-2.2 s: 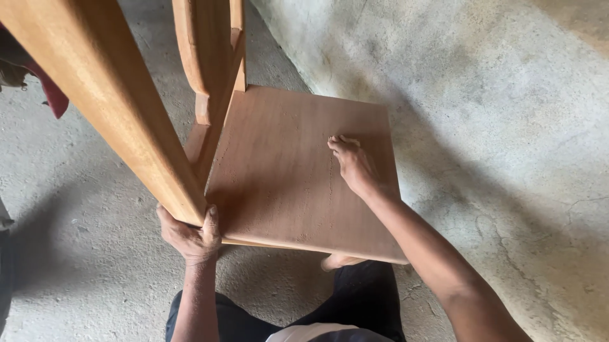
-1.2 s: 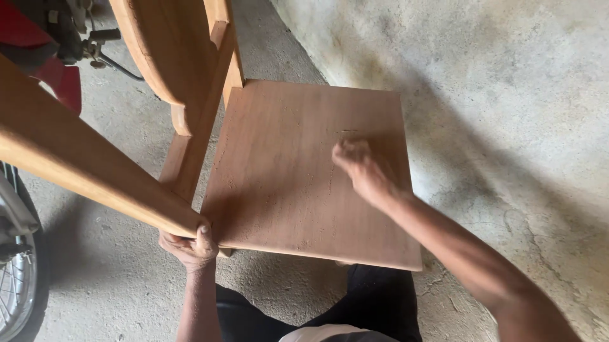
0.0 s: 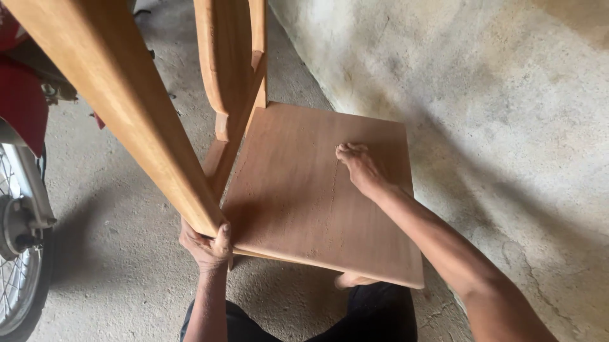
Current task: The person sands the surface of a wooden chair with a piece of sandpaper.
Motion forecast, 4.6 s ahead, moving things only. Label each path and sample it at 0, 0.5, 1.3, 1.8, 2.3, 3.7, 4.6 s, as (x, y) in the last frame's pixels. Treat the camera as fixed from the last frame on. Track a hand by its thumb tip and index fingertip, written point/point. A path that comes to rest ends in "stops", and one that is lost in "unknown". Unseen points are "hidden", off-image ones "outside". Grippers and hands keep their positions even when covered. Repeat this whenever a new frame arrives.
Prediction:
small tan piece of sandpaper: (344, 148) (343, 151) (340, 186) (357, 219) (352, 191) hidden (321, 249)
left hand: (228, 223)/(200, 207) (229, 223)/(200, 207) (227, 234)/(207, 235) (218, 260)/(213, 249) (203, 268)/(204, 258) (190, 225)/(211, 231) (194, 235)/(198, 232)
right hand: (346, 163)/(337, 159) (350, 160)/(336, 158) (343, 196)/(329, 191) (357, 239)/(344, 231) (351, 188)/(343, 186) (263, 171)/(254, 170) (325, 286)/(313, 282)

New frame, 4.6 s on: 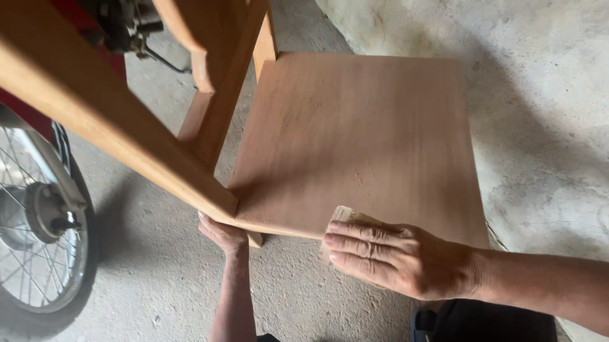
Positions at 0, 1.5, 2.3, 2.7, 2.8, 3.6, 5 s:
small tan piece of sandpaper: (343, 224) (457, 96) (460, 116) (462, 93) (462, 75) (477, 140) (476, 70)
left hand: (208, 213)/(216, 210) (197, 204)/(204, 172) (196, 205)/(162, 189) (188, 196)/(167, 191) (185, 199)/(187, 181) (177, 211)/(180, 175) (167, 196)/(180, 180)
right hand: (349, 269)/(333, 265) (467, 116)/(443, 105) (474, 126)/(455, 120) (470, 106)/(450, 97) (468, 94)/(451, 85) (489, 143)/(468, 147) (494, 85)/(466, 78)

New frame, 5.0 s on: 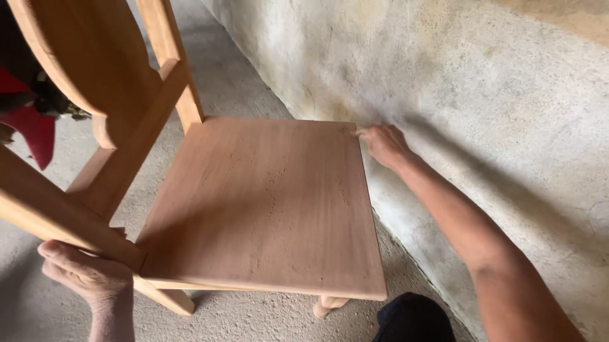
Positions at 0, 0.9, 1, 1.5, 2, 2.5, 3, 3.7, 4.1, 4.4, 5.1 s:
small tan piece of sandpaper: (363, 132) (350, 173) (343, 202) (339, 152) (344, 127) (340, 124) (344, 132) (342, 127) (344, 153) (337, 126) (330, 134)
left hand: (52, 248)/(79, 233) (50, 247)/(104, 233) (48, 255)/(85, 240) (53, 245)/(106, 241) (42, 243)/(102, 231) (50, 241)/(98, 232) (49, 241)/(100, 234) (52, 239)/(98, 238) (45, 239)/(95, 232) (47, 238)/(93, 239) (54, 233)/(97, 236)
right hand: (377, 143)/(357, 137) (358, 184)/(345, 173) (352, 201)/(337, 196) (343, 162)/(333, 158) (347, 135)/(339, 133) (340, 129)/(335, 126) (344, 138)/(335, 132) (341, 133)/(335, 126) (346, 160)/(337, 153) (337, 134)/(331, 127) (332, 146)/(324, 139)

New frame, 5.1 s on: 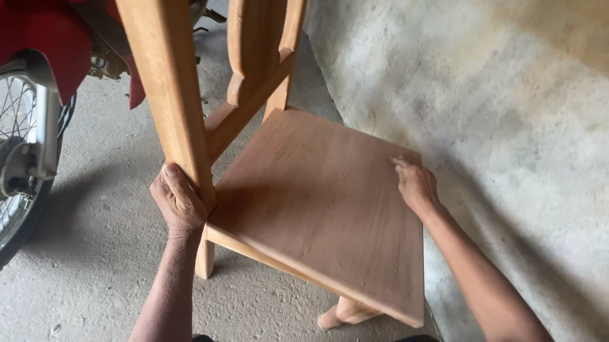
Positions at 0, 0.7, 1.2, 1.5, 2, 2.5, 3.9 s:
small tan piece of sandpaper: (400, 161) (343, 190) (360, 145) (327, 216) (289, 195) (296, 163) (300, 210)
left hand: (169, 164)/(188, 179) (165, 169)/(197, 173) (165, 167)/(194, 172) (164, 169)/(193, 176) (165, 169)/(194, 176) (167, 168)/(196, 177) (188, 172)/(192, 171)
right hand: (401, 173)/(395, 164) (346, 203)/(338, 201) (356, 155)/(348, 152) (339, 221)/(319, 215) (301, 207)/(283, 197) (302, 172)/(293, 170) (377, 303)/(357, 254)

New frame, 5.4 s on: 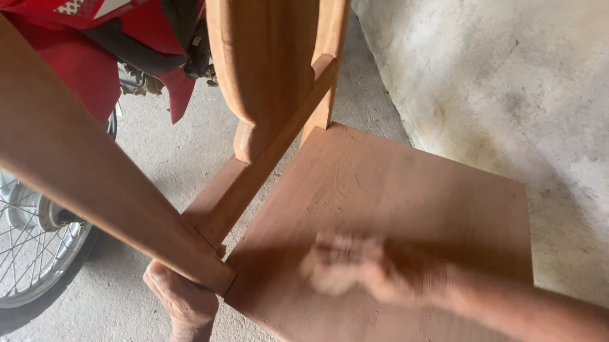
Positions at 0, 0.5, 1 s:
small tan piece of sandpaper: (328, 271) (323, 197) (333, 131)
left hand: (166, 259)/(211, 244) (168, 261)/(211, 250) (174, 257)/(195, 240)
right hand: (333, 245)/(320, 252) (333, 173)/(333, 184) (336, 147)/(324, 143)

